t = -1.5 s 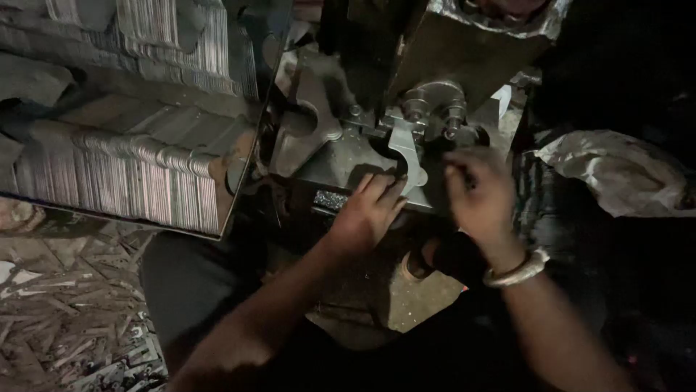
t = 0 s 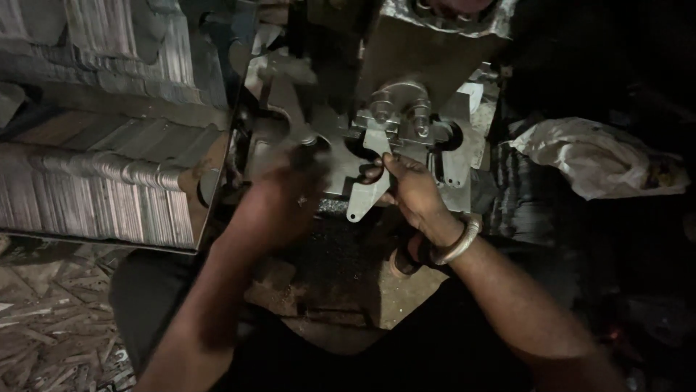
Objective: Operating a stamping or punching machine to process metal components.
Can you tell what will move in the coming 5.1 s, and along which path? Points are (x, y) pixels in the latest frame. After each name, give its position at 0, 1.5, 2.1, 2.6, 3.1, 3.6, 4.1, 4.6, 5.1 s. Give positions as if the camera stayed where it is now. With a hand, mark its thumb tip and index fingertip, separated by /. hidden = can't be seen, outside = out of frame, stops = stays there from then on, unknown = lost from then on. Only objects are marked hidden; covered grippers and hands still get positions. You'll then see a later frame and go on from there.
notched flat metal plate: (380, 172) (463, 141) (463, 141) (463, 141) hidden hidden hidden hidden hidden
notched flat metal plate: (304, 142) (379, 162) (377, 173) (378, 171) (448, 170) (457, 157) (467, 143) stops
notched flat metal plate: hidden (290, 124) (290, 124) (298, 138) (384, 164) (383, 164) (380, 162) (380, 178) (376, 175)
left hand: (312, 189)/(318, 161) (378, 206)/(375, 184) (288, 165)/(278, 143) (305, 183)/(313, 155) (378, 202)/(379, 175) (375, 206)/(377, 174) (378, 210)/(378, 188) (285, 166)/(276, 135) (282, 165)/(285, 140)
right hand: (388, 154)/(375, 164) (385, 201)/(377, 167) (385, 152)/(375, 162) (385, 152)/(374, 163) (460, 161)/(463, 155) (474, 128)/(481, 116) (386, 199)/(378, 171) (388, 158)/(378, 172) (383, 153)/(372, 164)

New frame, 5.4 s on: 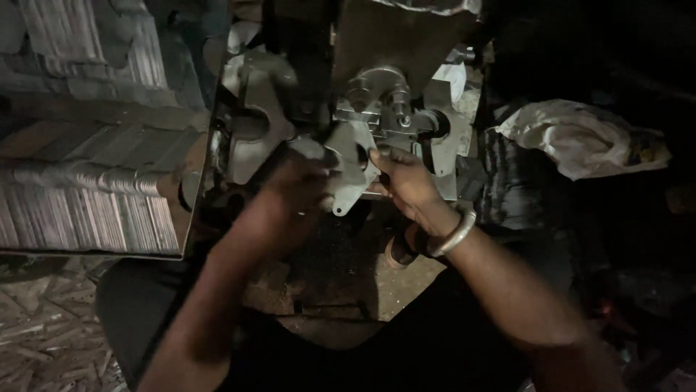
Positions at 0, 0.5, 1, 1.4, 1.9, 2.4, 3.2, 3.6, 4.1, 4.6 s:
notched flat metal plate: (364, 169) (454, 139) (452, 136) (452, 133) (452, 133) (452, 133) hidden hidden hidden hidden
notched flat metal plate: (341, 158) (368, 157) (370, 157) (362, 161) (364, 168) (360, 165) (458, 126) (456, 129) stops
notched flat metal plate: (271, 123) (271, 123) (271, 123) (271, 123) (271, 123) (267, 124) (371, 155) (371, 156) (363, 186) (361, 168)
left hand: (322, 206)/(331, 183) (365, 197)/(366, 170) (367, 198)/(367, 170) (364, 205)/(361, 169) (275, 160)/(264, 133) (269, 152)/(263, 136) (367, 193)/(367, 167) (367, 196)/(367, 169) (361, 206)/(357, 182) (272, 162)/(262, 133)
right hand: (376, 153)/(367, 159) (468, 122)/(467, 121) (432, 145)/(435, 135) (374, 200)/(361, 178) (370, 147)/(363, 159) (368, 143)/(357, 153) (471, 120)/(467, 119) (456, 125)/(464, 112) (381, 204)/(373, 183) (371, 145)/(363, 156)

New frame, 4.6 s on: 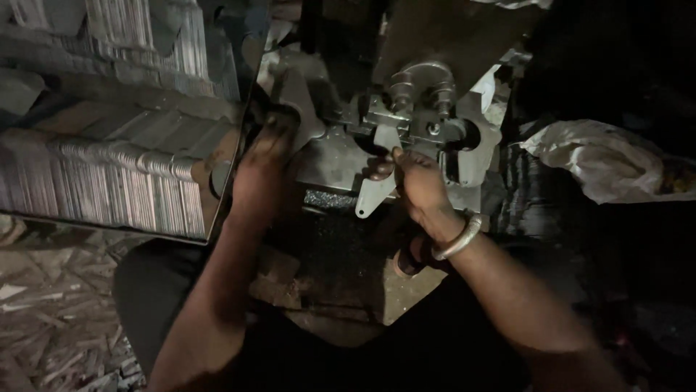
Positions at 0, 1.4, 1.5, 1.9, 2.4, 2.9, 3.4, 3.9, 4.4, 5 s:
notched flat metal plate: (385, 170) (481, 141) (481, 143) (481, 143) (481, 143) (481, 143) (481, 143) hidden hidden hidden
notched flat metal plate: (301, 119) (394, 162) (395, 162) (392, 161) (393, 184) (385, 171) (402, 189) (484, 143) stops
notched flat metal plate: hidden (301, 122) (301, 122) (301, 122) (301, 122) (301, 117) (388, 169) (395, 162) (394, 164) (391, 187)
left hand: (298, 157)/(291, 127) (388, 200)/(391, 176) (388, 200)/(392, 176) (387, 203)/(388, 184) (302, 156)/(286, 122) (295, 148)/(290, 123) (373, 213)/(379, 187) (389, 203)/(392, 177) (387, 206)/(391, 179) (305, 162)/(297, 133)
right hand: (397, 148)/(388, 159) (488, 126)/(497, 121) (490, 131)/(495, 126) (394, 195)/(388, 166) (405, 167)/(391, 181) (396, 149)/(385, 158) (413, 172)/(410, 178) (493, 127)/(499, 119) (419, 192)/(412, 166) (400, 171)/(386, 184)

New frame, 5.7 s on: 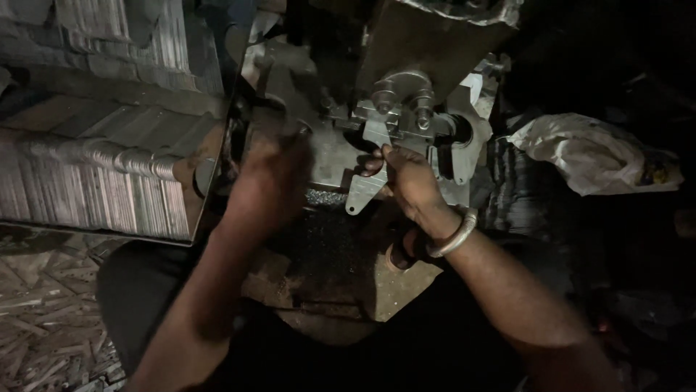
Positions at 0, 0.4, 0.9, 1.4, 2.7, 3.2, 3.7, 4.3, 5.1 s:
notched flat metal plate: (377, 167) (410, 183) (473, 141) (474, 139) (474, 139) hidden hidden hidden hidden
notched flat metal plate: (302, 125) (379, 164) (386, 159) (383, 155) (379, 164) (470, 162) (472, 150) (473, 137) (473, 137)
notched flat metal plate: hidden (290, 116) (290, 116) (290, 116) (315, 137) (387, 157) (386, 156) (380, 186) (375, 165)
left hand: (305, 166)/(306, 138) (369, 201)/(370, 176) (380, 198)/(381, 170) (378, 200)/(378, 176) (317, 176)/(323, 155) (381, 199)/(382, 169) (377, 199)/(382, 169) (371, 221)/(370, 166) (278, 153)/(282, 123)
right hand: (388, 145)/(374, 154) (423, 174)/(427, 171) (482, 120)/(488, 115) (388, 194)/(382, 161) (389, 146)/(377, 152) (483, 148)/(480, 149) (485, 131)/(491, 126) (387, 210)/(379, 190) (387, 143)/(376, 151)

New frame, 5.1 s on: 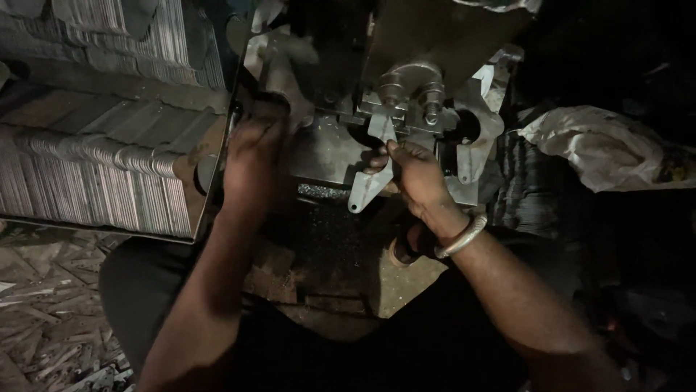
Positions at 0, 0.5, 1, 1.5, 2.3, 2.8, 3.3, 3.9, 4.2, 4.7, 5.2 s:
notched flat metal plate: (381, 163) (409, 187) (481, 135) (484, 137) (484, 137) (484, 137) hidden hidden hidden hidden hidden
notched flat metal plate: (294, 109) (384, 161) (389, 156) (387, 156) (382, 164) (383, 166) (467, 170) (479, 148) (484, 137) stops
notched flat metal plate: hidden (293, 113) (293, 113) (293, 113) (293, 113) (309, 125) (390, 158) (392, 159) (387, 157) (389, 180) (380, 166)
left hand: (281, 151)/(286, 120) (347, 202)/(364, 188) (381, 196)/(386, 170) (384, 202)/(387, 178) (285, 150)/(277, 127) (307, 166)/(316, 144) (382, 199)/(385, 170) (385, 202)/(387, 173) (382, 203)/(383, 180) (297, 152)/(283, 115) (288, 152)/(281, 124)
right hand: (393, 141)/(382, 149) (422, 170)/(415, 172) (493, 117)/(498, 110) (394, 199)/(384, 163) (394, 144)/(382, 155) (392, 145)/(379, 154) (483, 160)/(485, 161) (486, 145)/(489, 131) (395, 198)/(385, 161) (394, 166)/(384, 177) (390, 143)/(380, 153)

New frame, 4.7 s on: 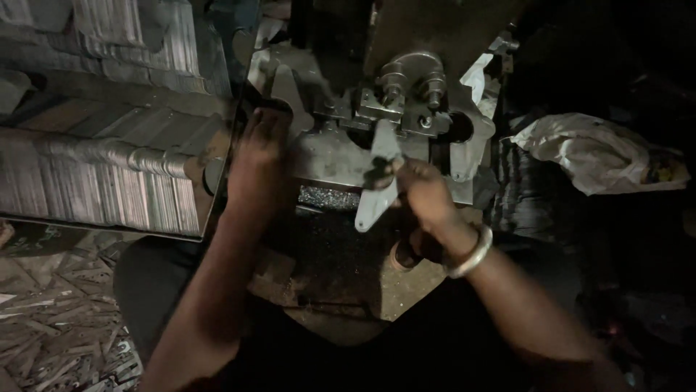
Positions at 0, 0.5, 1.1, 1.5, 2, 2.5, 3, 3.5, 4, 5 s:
notched flat metal plate: (386, 176) (378, 165) (417, 176) (473, 137) (479, 134) stops
notched flat metal plate: (295, 112) (295, 112) (380, 160) (387, 156) (386, 154) (383, 196) (394, 184) (389, 171) (382, 170) (380, 166)
left hand: (298, 149)/(285, 113) (290, 151)/(283, 124) (367, 198)/(370, 177) (382, 195)/(383, 168) (382, 195)/(383, 170) (348, 226)/(331, 171) (281, 258)/(266, 221) (269, 250)/(260, 224) (308, 145)/(306, 120) (297, 173)/(305, 148)
right hand: (391, 162)/(382, 174) (386, 141)/(377, 151) (430, 172)/(433, 172) (480, 122)/(485, 118) (411, 184)/(398, 161) (389, 206)/(387, 206) (391, 174)/(390, 186) (394, 158)/(382, 167) (393, 151)/(381, 163) (390, 146)/(376, 157)

